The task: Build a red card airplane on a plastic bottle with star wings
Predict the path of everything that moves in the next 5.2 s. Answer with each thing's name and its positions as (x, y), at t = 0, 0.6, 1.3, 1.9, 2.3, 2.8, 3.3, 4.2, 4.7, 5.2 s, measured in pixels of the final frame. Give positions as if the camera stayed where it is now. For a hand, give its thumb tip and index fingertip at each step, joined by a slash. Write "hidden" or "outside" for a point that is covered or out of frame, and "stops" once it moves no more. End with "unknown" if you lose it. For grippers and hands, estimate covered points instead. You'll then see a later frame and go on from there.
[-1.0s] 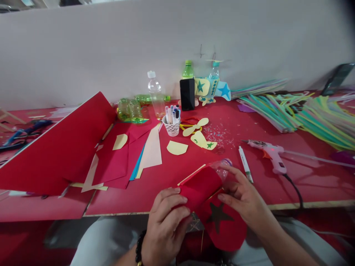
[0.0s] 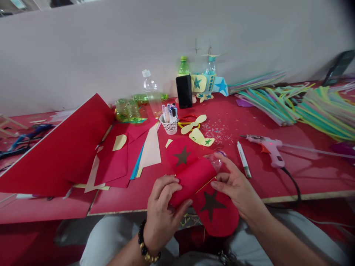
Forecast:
plastic bottle wrapped in red card with star wings: (194, 180) (192, 175) (190, 174) (191, 172) (189, 171) (192, 172) (196, 177) (198, 189) stops
left hand: (187, 198)/(182, 189) (185, 190)/(179, 183) (184, 187)/(176, 180) (176, 186)/(173, 177) (178, 189)/(186, 176) (182, 191)/(188, 176) (190, 204)/(195, 185) (192, 215)/(197, 206) unknown
right hand: (211, 180)/(216, 155) (220, 180)/(211, 175) (216, 175)/(206, 175) (204, 167)/(208, 167) (202, 165)/(210, 164) (222, 174)/(214, 169) (211, 198)/(201, 183) (220, 211)/(205, 202) unknown

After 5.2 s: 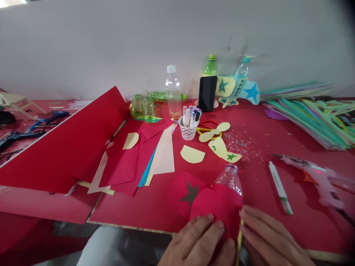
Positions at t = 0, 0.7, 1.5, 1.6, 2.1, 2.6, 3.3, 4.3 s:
plastic bottle wrapped in red card with star wings: (223, 215) (227, 225) (227, 221) (227, 220) (228, 224) (225, 226) (222, 224) (218, 224)
pink hot glue gun: (317, 174) (317, 174) (317, 174) (317, 174) (317, 174) (317, 174) (334, 192) (298, 217)
left hand: (217, 258)/(230, 246) outside/(235, 228) outside/(239, 222) (230, 265)/(239, 219) (225, 255)/(238, 214) (221, 251)/(232, 212) outside/(224, 207) outside/(218, 206)
right hand: (252, 241)/(240, 228) (245, 209)/(239, 188) (245, 210)/(237, 188) (244, 210)/(238, 188) (252, 211)/(246, 188) (305, 182)/(316, 183) (334, 220)/(331, 225) (288, 228)/(283, 208)

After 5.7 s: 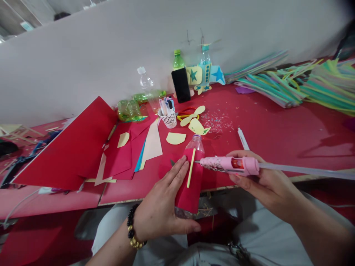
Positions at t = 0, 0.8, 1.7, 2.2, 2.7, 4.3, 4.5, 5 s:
pink hot glue gun: (233, 165) (235, 186) (234, 188) (231, 156) (231, 158) hidden (265, 130) (265, 126)
right hand: (234, 173)/(227, 162) (236, 194)/(226, 172) (237, 196)/(227, 174) (231, 163)/(226, 151) (231, 164)/(226, 150) unknown

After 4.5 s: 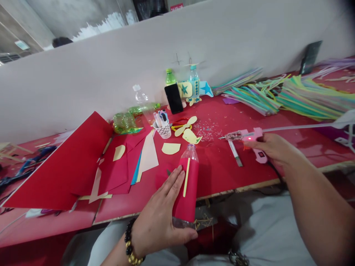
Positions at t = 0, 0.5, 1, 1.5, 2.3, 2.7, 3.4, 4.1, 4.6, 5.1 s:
plastic bottle wrapped in red card with star wings: (186, 185) (186, 185) (187, 185) (187, 185) (188, 186) (189, 187) (189, 187) (194, 179) stops
left hand: (196, 236)/(183, 173) (196, 236)/(183, 173) (195, 234)/(184, 172) (198, 238)/(185, 173) (200, 237)/(190, 175) (201, 238)/(191, 175) (201, 240)/(191, 175) (207, 195)/(204, 178) unknown
right hand: (244, 141)/(248, 145) (243, 134)/(245, 140) (219, 161)/(225, 145) (195, 204)/(195, 158) (193, 202)/(196, 158) (191, 198)/(195, 157) (193, 196)/(194, 159) (211, 195)/(205, 163) unknown

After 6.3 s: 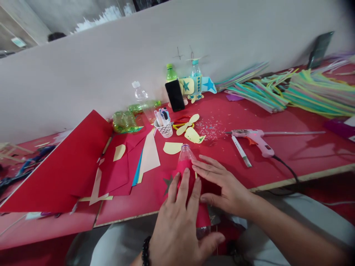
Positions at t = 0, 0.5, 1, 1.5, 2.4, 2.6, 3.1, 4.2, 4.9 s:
plastic bottle wrapped in red card with star wings: (191, 188) (184, 191) (173, 194) (173, 188) (176, 188) (176, 186) (173, 184) (178, 188) (181, 190)
left hand: (220, 235)/(199, 180) (215, 229)/(182, 180) (195, 228)/(170, 191) (168, 238)/(149, 193) (201, 220)/(192, 184) (202, 220)/(191, 183) (209, 217)/(195, 182) (208, 243)/(200, 206) (205, 235)/(181, 186)
right hand: (199, 202)/(191, 167) (197, 203)/(188, 171) (194, 203)/(180, 179) (192, 221)/(179, 194) (200, 216)/(192, 190) (203, 214)/(193, 189) (190, 178)/(177, 166) (193, 179)/(183, 166) (193, 184)/(183, 168)

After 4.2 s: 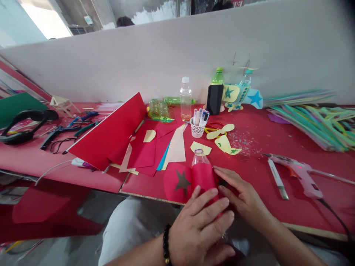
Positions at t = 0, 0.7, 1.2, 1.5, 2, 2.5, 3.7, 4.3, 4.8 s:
left hand: (233, 254)/(232, 215) (226, 245)/(211, 189) (228, 250)/(210, 190) (217, 227)/(204, 184) (217, 227)/(198, 183) (217, 225)/(201, 182) (218, 228)/(201, 183) (220, 231)/(199, 182) (220, 231)/(197, 182)
right hand: (221, 186)/(214, 170) (220, 191)/(212, 172) (220, 191)/(213, 170) (218, 191)/(213, 171) (209, 214)/(215, 173) (207, 210)/(214, 173) (207, 208)/(216, 172) (210, 213)/(217, 177) unknown

